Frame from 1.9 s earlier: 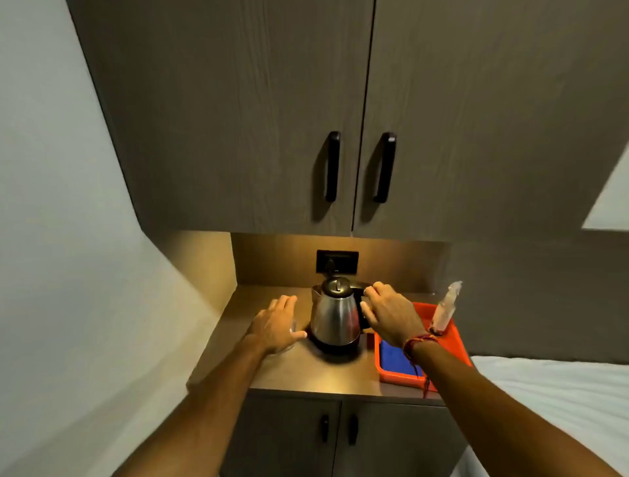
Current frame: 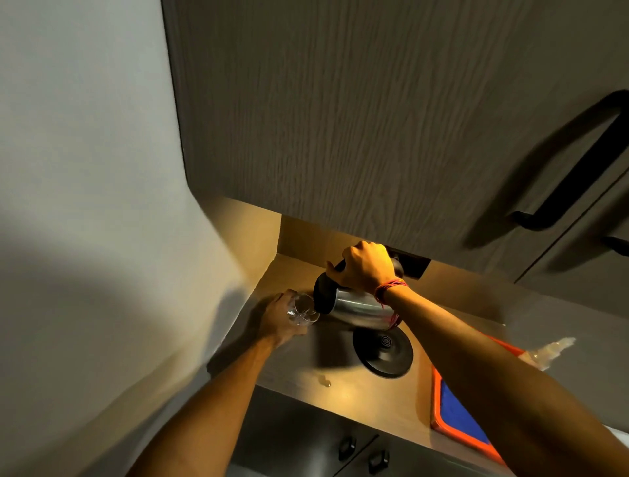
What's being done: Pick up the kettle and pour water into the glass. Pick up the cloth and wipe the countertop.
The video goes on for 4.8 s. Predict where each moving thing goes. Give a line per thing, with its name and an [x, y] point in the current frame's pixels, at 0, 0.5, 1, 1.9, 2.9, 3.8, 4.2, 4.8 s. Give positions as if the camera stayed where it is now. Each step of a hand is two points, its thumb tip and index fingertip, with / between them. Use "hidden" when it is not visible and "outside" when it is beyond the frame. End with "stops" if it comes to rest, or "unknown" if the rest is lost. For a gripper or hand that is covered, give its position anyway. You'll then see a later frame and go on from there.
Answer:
stainless steel electric kettle: [358, 301] [365, 302] [372, 303] [401, 328] stops
clear drinking glass: [302, 311] [306, 310] [313, 303] [337, 315] [336, 321] [336, 321] [336, 321] [316, 302]
folded blue cloth: [460, 414] [460, 414] [460, 414] [460, 414] [471, 417] [381, 391] [341, 377] [327, 361]
left hand: [311, 333]/[301, 300] [312, 333]/[304, 298] [321, 323]/[309, 292] [349, 334]/[331, 304] [466, 396]/[457, 381] [372, 370]/[368, 365] [331, 342]/[312, 320] [332, 319]/[311, 293]

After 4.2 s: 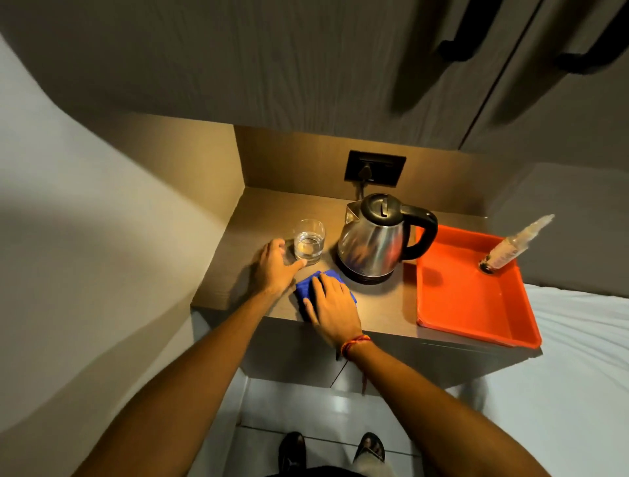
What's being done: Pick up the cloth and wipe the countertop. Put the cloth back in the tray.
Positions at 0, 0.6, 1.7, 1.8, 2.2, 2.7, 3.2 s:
clear drinking glass: [309, 241] [286, 227] [280, 228] [291, 233] [302, 243] [301, 248] [301, 248]
folded blue cloth: [320, 292] [306, 280] [315, 279] [322, 285] [327, 296] [342, 296] [453, 294]
left hand: [306, 263]/[284, 246] [304, 240]/[280, 219] [299, 246]/[277, 220] [308, 250]/[286, 225] [318, 258]/[295, 230] [337, 286]/[322, 286] [442, 278]/[427, 271]
right hand: [307, 298]/[316, 284] [290, 296]/[287, 272] [308, 291]/[302, 271] [313, 300]/[310, 277] [338, 293]/[345, 277] [355, 297]/[356, 290] [462, 292]/[465, 283]

